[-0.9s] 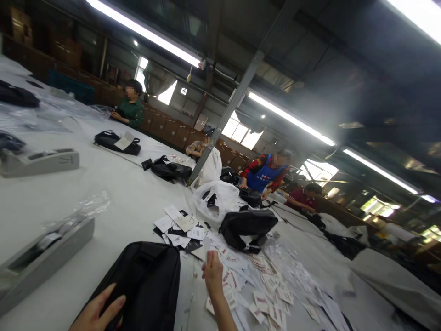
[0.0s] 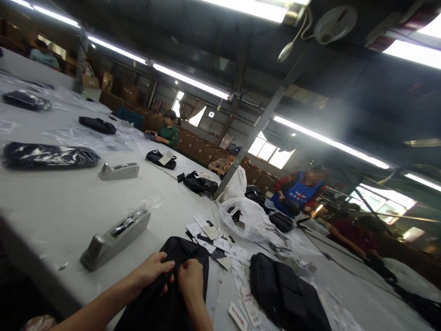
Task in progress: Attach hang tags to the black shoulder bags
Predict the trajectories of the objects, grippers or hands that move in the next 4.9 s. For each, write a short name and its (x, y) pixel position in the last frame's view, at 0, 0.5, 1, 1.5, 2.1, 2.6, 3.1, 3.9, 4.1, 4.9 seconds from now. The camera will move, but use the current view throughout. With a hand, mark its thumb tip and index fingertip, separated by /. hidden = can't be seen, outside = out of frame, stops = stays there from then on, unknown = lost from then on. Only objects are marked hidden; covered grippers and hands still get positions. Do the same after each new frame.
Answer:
black shoulder bag: (168, 291) (165, 289) (169, 279) (163, 270) (157, 266) (153, 268) (163, 266) (170, 278) (167, 289) (198, 293)
white serrated paper label: hidden (167, 254) (170, 256) (170, 255) (165, 256) (165, 257) (165, 254) (167, 263) (166, 262) (166, 268)
left hand: (179, 260)/(173, 265) (179, 262)/(174, 269) (177, 269)/(177, 272) (171, 263)/(170, 267) (167, 250)/(167, 256) (167, 251)/(165, 254) (165, 248)/(164, 254) (166, 254)/(161, 264) (171, 263)/(161, 275) (168, 268)/(164, 277)
right hand: (177, 265)/(178, 274) (176, 262)/(176, 270) (187, 277)/(186, 267) (172, 257)/(173, 257) (168, 255)/(169, 265) (169, 256)/(167, 260) (171, 257)/(166, 261) (203, 288)/(210, 282) (194, 305)/(203, 300) (167, 272)/(166, 269)

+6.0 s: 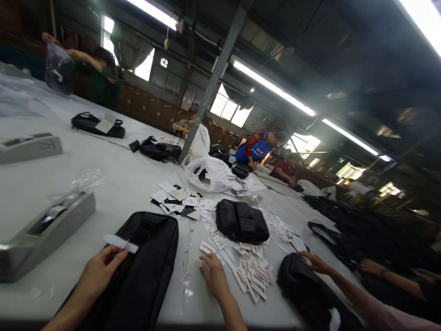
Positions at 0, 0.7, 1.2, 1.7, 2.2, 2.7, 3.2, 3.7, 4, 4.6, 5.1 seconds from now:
black shoulder bag: (134, 274) (134, 274) (111, 263) (98, 254) (159, 253) stops
white serrated paper label: (121, 244) (129, 249) (130, 247) (130, 247) (130, 247) (130, 247) (130, 247) (130, 247) hidden hidden hidden
thin plastic tag fastener: hidden (221, 218) (167, 236) (149, 228) (131, 223) (134, 230) (134, 232) (134, 234) (134, 221) (137, 219) (138, 225)
white hang tag with red logo: hidden hidden hidden hidden (159, 249) (143, 250) (148, 245) (145, 248) (120, 254) (128, 236) (135, 237)
left hand: (129, 249)/(127, 252) (136, 251)/(134, 252) (131, 225)/(136, 221) (136, 226)/(143, 221) (128, 219)/(128, 225) (135, 222)/(133, 232) (135, 225)/(135, 235) (133, 227)/(131, 236) (137, 208)/(137, 219) (136, 212)/(138, 217) (138, 225)/(139, 232)
right hand: (207, 267)/(202, 260) (224, 216)/(221, 215) (180, 244)/(176, 249) (158, 230)/(153, 237) (150, 260)/(150, 245) (141, 242)/(147, 231) (147, 238)/(150, 234) (150, 245)/(147, 242) (128, 246)/(121, 252) (141, 226)/(140, 235) (141, 225)/(139, 230)

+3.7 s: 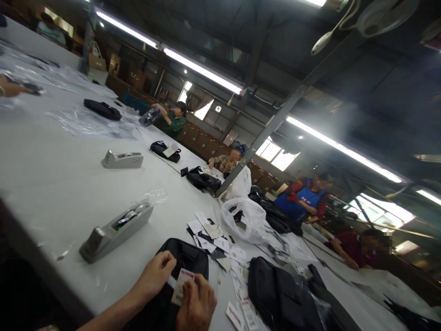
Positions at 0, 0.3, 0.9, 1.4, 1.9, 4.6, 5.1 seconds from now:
thin plastic tag fastener: (177, 265) (182, 252) (183, 250) (182, 257) (180, 261) hidden hidden
white hang tag with red logo: (183, 286) (165, 284) (172, 268) (176, 272) (178, 273) hidden hidden
left hand: (178, 258)/(174, 266) (188, 240)/(184, 251) (185, 243)/(184, 248) (183, 258)/(181, 264) (183, 261)/(178, 268) unknown
right hand: (188, 285)/(185, 280) (173, 277)/(166, 281) (185, 260)/(180, 268) (185, 259)/(180, 262) (184, 264)/(180, 264) (205, 206)/(205, 206) (232, 196)/(232, 196)

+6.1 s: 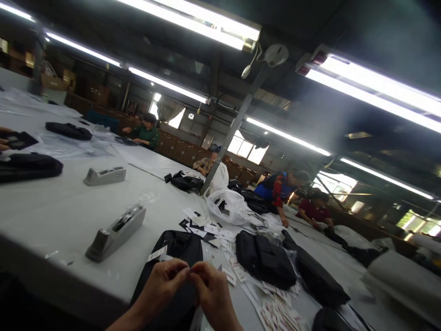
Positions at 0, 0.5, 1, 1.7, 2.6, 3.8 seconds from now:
black and white hang tag bundle: (198, 318) hidden hidden hidden (202, 250) (190, 253)
left hand: (189, 268)/(189, 278) (177, 246)/(176, 254) (177, 245)/(176, 240) (177, 236)/(179, 238) (173, 224)/(174, 226) (180, 224)/(178, 228)
right hand: (192, 273)/(190, 274) (199, 268)/(194, 276) (194, 263)/(191, 269) (190, 239)/(186, 245) (186, 231)/(182, 231) (185, 227)/(182, 229)

